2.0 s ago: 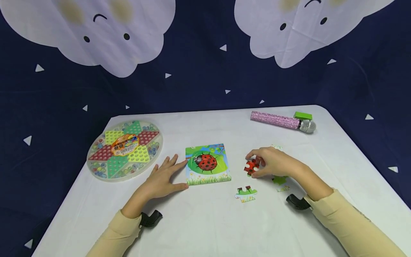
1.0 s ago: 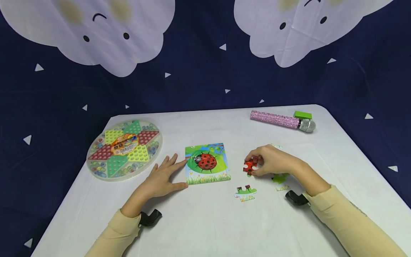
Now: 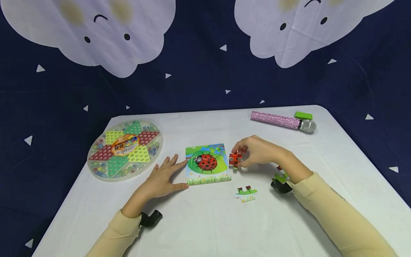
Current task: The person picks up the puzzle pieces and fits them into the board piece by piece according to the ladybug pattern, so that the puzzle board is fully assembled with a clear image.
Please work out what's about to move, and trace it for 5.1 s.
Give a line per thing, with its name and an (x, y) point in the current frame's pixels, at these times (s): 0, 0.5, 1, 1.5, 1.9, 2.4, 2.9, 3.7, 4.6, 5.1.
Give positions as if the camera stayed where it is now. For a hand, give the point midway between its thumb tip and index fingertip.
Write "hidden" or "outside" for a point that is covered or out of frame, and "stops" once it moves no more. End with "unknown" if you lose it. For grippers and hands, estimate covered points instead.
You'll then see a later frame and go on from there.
red ladybug-body puzzle piece: (236, 159) (223, 158) (215, 161) (211, 161) (210, 162) (208, 161) stops
right hand: (237, 161) (224, 160) (217, 162) (213, 164) (212, 164) (209, 164) stops

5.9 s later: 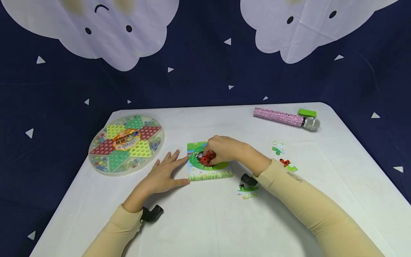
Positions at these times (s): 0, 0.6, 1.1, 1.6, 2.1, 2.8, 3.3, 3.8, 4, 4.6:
right hand: (207, 162) (209, 162) (208, 161) (205, 161) (215, 155) (261, 151) (287, 162) (287, 168) stops

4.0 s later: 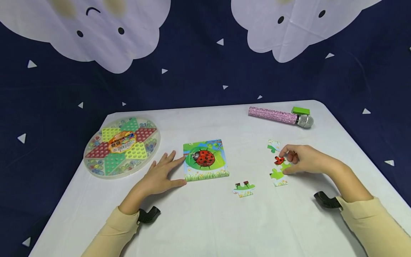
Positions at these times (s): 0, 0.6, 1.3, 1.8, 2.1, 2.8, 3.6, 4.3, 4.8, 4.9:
red and green puzzle piece: (282, 163) (283, 162) (284, 162) (279, 158) (264, 155) (238, 152) (221, 155) stops
right hand: (282, 167) (282, 167) (287, 166) (283, 161) (269, 157) (242, 154) (224, 158) stops

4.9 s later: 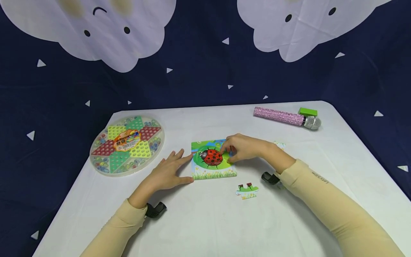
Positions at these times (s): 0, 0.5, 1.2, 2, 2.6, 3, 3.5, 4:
right hand: (225, 159) (239, 146) (275, 144) (280, 148) (278, 149) (275, 149) (274, 151) (274, 153)

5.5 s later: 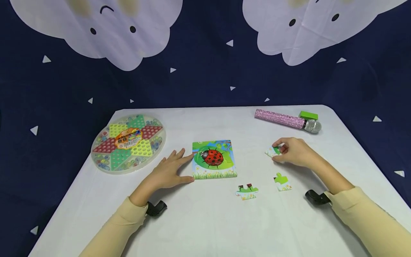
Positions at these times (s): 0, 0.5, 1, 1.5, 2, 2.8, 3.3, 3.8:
white and teal-green corner puzzle piece: (273, 151) (268, 151) (250, 150) (224, 155) (208, 164) (202, 167) stops
right hand: (273, 154) (269, 152) (252, 152) (227, 157) (210, 165) (204, 170) stops

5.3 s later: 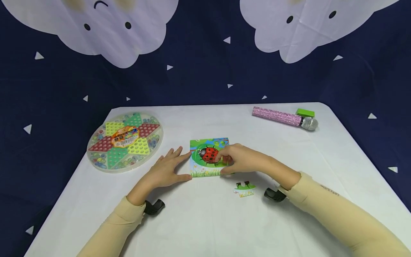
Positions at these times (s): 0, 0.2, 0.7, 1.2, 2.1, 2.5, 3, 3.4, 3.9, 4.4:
puzzle piece with ladybug legs and grass: (245, 189) (245, 189) (245, 189) (245, 190) (246, 190) (245, 190) (244, 190) (240, 185) (230, 172) (219, 163)
right hand: (219, 170) (227, 172) (242, 187) (246, 191) (246, 192) (247, 192) (246, 192) (241, 187) (231, 175) (221, 167)

